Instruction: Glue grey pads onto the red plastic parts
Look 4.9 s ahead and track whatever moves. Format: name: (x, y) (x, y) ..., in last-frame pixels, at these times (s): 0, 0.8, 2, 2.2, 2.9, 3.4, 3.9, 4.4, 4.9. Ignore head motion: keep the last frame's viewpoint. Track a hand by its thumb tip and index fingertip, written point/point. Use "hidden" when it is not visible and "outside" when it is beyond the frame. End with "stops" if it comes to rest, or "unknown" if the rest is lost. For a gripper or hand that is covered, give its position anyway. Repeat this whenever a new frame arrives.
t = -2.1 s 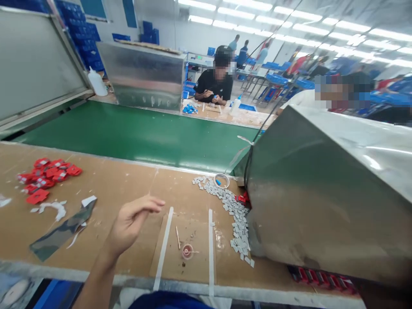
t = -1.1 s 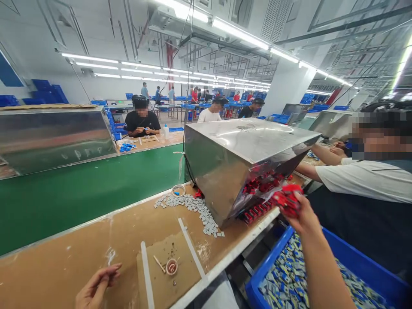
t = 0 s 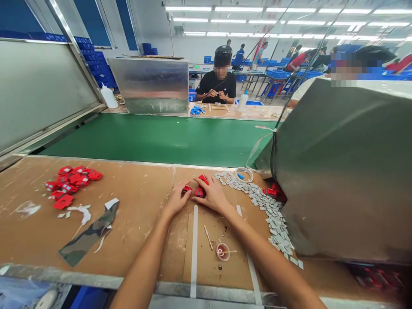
bunch of red plastic parts: (196, 187) (208, 188) (197, 188) stops
red plastic toy car body: hidden hidden (225, 213) (215, 207) (219, 211) stops
thin wooden glue stick: (229, 251) (229, 251) (229, 251) (229, 251) (225, 245) (233, 228) (227, 209) (226, 209) (229, 239)
left hand: (190, 190)/(192, 181) (197, 195)/(198, 182) (226, 217)/(227, 211) (219, 214)/(219, 208) (222, 216)/(221, 211) (221, 218)/(222, 215) stops

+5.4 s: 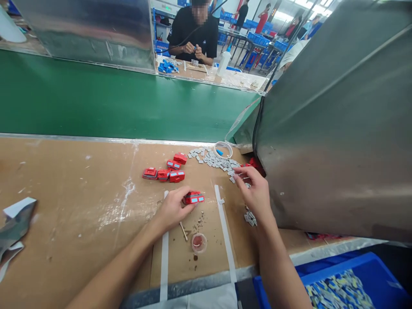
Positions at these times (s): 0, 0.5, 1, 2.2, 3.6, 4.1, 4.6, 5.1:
red plastic toy car body: (194, 197) (195, 197) (195, 197) (196, 203) (196, 207) (194, 197) (198, 192) (199, 194)
small grey pad: hidden (223, 167) (211, 179) (202, 198) (199, 203) (193, 195) (197, 190) (197, 193)
left hand: (195, 202)/(198, 199) (197, 202)/(199, 194) (197, 202)/(199, 185) (196, 206)/(200, 197) (189, 204)/(200, 201) (190, 199)/(194, 194) (194, 195)/(194, 196) (194, 198)/(191, 202)
right hand: (232, 178)/(228, 174) (226, 170)/(221, 166) (212, 179)/(209, 180) (201, 198)/(203, 202) (200, 204)/(203, 207) (201, 204)/(196, 191) (199, 197)/(196, 191) (199, 200)/(197, 192)

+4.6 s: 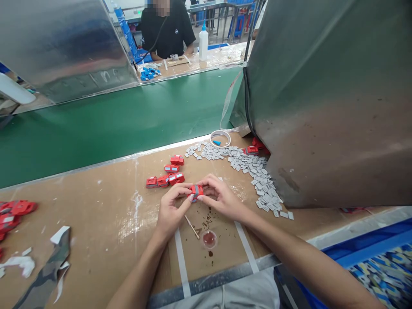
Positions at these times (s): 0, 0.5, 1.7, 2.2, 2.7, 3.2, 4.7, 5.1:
red plastic toy car body: (196, 191) (198, 194) (205, 193) (336, 211) (362, 196) hidden hidden hidden
red plastic toy car body: (176, 179) (176, 179) (176, 179) (180, 180) (181, 185) (182, 192) (214, 186) (214, 193)
left hand: (193, 196)/(193, 196) (193, 198)/(192, 202) (185, 191)/(182, 173) (183, 184)/(182, 174) unknown
right hand: (196, 197)/(195, 191) (198, 199)/(196, 192) (212, 197)/(217, 202) (347, 217)/(343, 219) (354, 200)/(348, 197) (286, 242)/(280, 238) (208, 249)/(206, 252) (210, 249)/(210, 253)

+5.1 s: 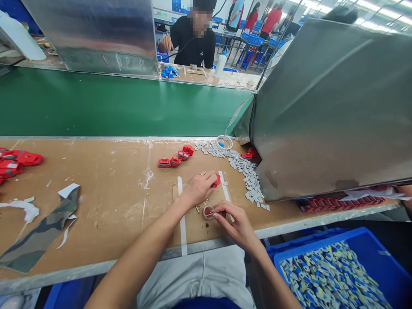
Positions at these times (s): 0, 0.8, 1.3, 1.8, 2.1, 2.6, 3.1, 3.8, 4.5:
red plastic toy car body: (216, 180) (198, 176) (195, 174) (201, 175) stops
thin wooden glue stick: (213, 213) (212, 209) (215, 210) (223, 181) (220, 178) (209, 173) (207, 173) (215, 178) (212, 211)
left hand: (213, 187)/(216, 184) (198, 167)/(202, 169) (204, 173)/(201, 170) (203, 174)/(203, 175) (202, 182)/(200, 177) (203, 181)/(200, 180) (203, 182)/(200, 180) (203, 182)/(201, 179) (203, 183)/(204, 177)
right hand: (213, 214)/(212, 218) (215, 206)/(213, 208) (222, 203)/(221, 207) (229, 174)/(228, 178) (224, 168)/(225, 173) (214, 169)/(214, 173) (213, 168)/(213, 174) (224, 175)/(224, 179) (236, 169)/(235, 169)

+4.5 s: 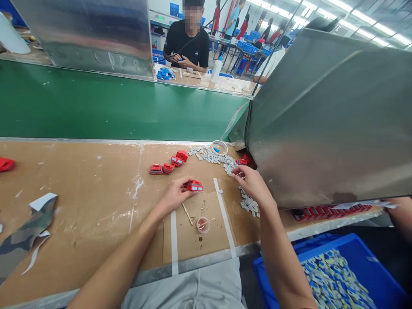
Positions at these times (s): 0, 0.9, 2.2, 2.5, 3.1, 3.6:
small grey pad: hidden (218, 172) (200, 185) (199, 186) (198, 186) (197, 181)
left hand: (198, 193)/(199, 186) (197, 191)/(199, 179) (198, 193)/(200, 183) (196, 195)/(199, 185) (194, 191)/(197, 184) (197, 187)/(195, 179)
right hand: (232, 178)/(232, 177) (220, 175)/(216, 175) (199, 184)/(200, 187) (200, 186)/(200, 192) (201, 188)/(197, 190) (200, 186)/(197, 179)

